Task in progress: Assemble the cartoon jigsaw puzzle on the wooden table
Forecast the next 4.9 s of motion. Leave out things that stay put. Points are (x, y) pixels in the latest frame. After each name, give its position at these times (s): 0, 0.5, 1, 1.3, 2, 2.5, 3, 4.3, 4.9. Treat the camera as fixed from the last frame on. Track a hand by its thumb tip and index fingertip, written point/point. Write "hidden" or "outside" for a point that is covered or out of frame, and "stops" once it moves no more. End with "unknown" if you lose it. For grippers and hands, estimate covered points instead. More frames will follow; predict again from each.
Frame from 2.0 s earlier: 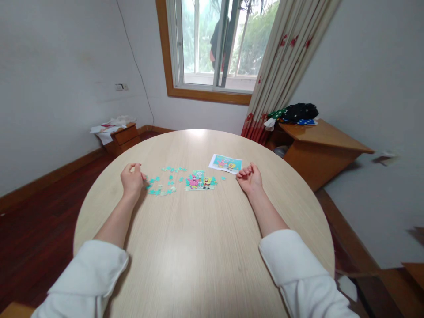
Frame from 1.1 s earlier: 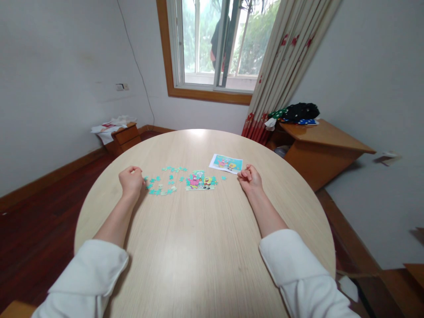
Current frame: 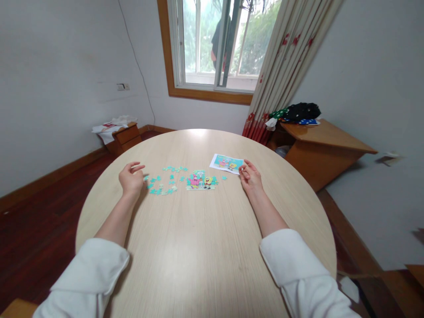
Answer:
left hand: (141, 173)/(141, 163) (138, 169)/(141, 166) (154, 173)/(158, 172) (159, 174)/(162, 173) (170, 184)/(176, 182) (166, 180)/(173, 180) (165, 179)/(171, 178) (174, 180)/(174, 181) (172, 183)/(174, 182)
right hand: (241, 166)/(246, 161) (241, 166)/(247, 165) (238, 168)/(242, 164) (237, 168)/(241, 164) (235, 170)/(238, 165) stops

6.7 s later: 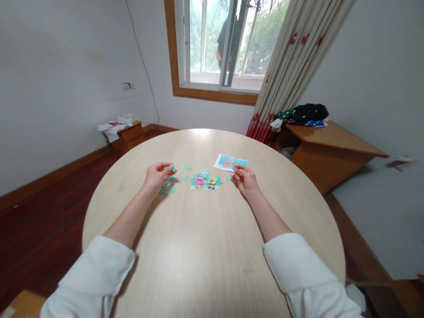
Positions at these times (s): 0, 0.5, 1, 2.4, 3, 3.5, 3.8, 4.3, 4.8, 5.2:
partly assembled cartoon jigsaw: (206, 182) (205, 182) (200, 192) stops
teal jigsaw piece: (174, 168) (178, 172) (185, 179) (188, 183) (188, 183) (188, 184) (188, 184) (185, 181) (187, 184) (188, 183)
left hand: (176, 166)/(172, 166) (180, 169)/(176, 167) (187, 178)/(183, 177) (188, 184)/(188, 184) (188, 184)/(188, 184) (187, 185)/(187, 186) (187, 185)/(186, 187) (184, 181)/(185, 183) (189, 186)/(187, 185) (188, 183)/(186, 183)
right hand: (234, 171)/(235, 167) (206, 188)/(200, 180) (201, 195)/(196, 194) (200, 199)/(196, 198) stops

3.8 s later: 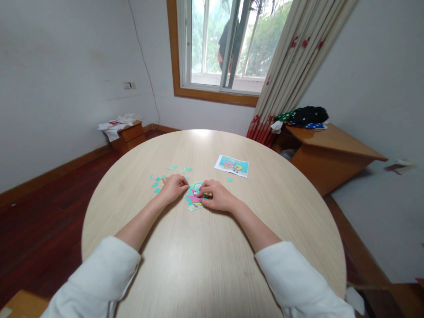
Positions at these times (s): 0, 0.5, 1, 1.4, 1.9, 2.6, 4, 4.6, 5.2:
small turquoise jigsaw piece: (229, 180) (229, 180) (229, 180) (229, 180) (229, 180) (229, 180) (229, 180) (230, 179) (224, 173)
left hand: (188, 186)/(187, 188) (185, 182)/(186, 184) (190, 187)/(188, 186) (190, 184)/(187, 184) (191, 183)/(189, 184) (190, 182)/(189, 184) (193, 180)/(189, 180) (200, 189)/(200, 191) (190, 187)/(190, 191)

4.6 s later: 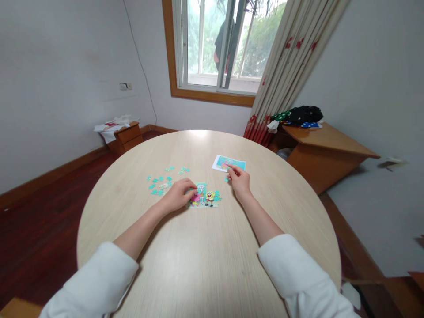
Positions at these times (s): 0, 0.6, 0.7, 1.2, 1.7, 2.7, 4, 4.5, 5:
small turquoise jigsaw piece: (227, 179) (221, 173) (220, 172) (221, 176) (217, 171) (216, 172) (226, 180) stops
left hand: (197, 189)/(197, 191) (188, 188)/(187, 192) (188, 190)/(185, 193) (189, 191)/(183, 194) (185, 181)/(180, 188) (185, 185)/(183, 187) (191, 181)/(190, 182) (193, 181)/(192, 183) (192, 182)/(194, 183)
right hand: (227, 167)/(225, 164) (221, 169)/(223, 167) (219, 169)/(221, 168) (224, 165)/(227, 165) (219, 169)/(222, 169) (219, 171)/(221, 171) (200, 186)/(196, 185) stops

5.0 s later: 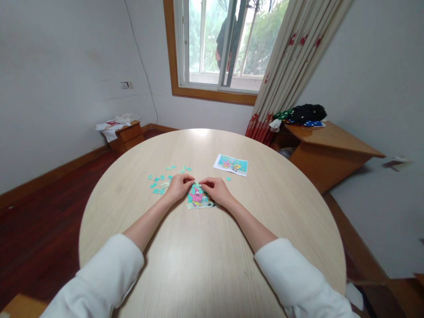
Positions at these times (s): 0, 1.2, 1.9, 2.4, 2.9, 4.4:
teal jigsaw piece: (195, 183) (195, 182) (196, 181) (190, 170) (203, 131) (217, 129)
left hand: (194, 181)/(195, 182) (193, 180)/(195, 181) (193, 180)/(196, 180) (189, 169)/(186, 169) (200, 132)/(197, 133) (221, 131)/(214, 125)
right hand: (201, 186)/(197, 185) (202, 186)/(197, 186) (199, 192)/(192, 191) (200, 191)/(192, 191) (200, 191)/(192, 190) (222, 124)/(217, 125)

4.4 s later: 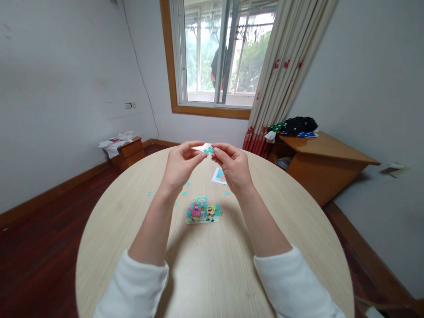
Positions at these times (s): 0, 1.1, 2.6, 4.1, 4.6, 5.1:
teal jigsaw piece: (209, 151) (206, 155) (204, 150) (210, 161) (205, 167) (187, 195)
left hand: (212, 154)/(206, 147) (214, 156)/(210, 162) (211, 152)/(205, 150) (210, 163)/(207, 168) (203, 168)/(203, 174) (195, 158)/(190, 168)
right hand: (213, 147)/(209, 146) (207, 151)/(204, 149) (206, 150)/(207, 158) (212, 155)/(204, 155) (204, 163)/(201, 163) (188, 196)/(186, 196)

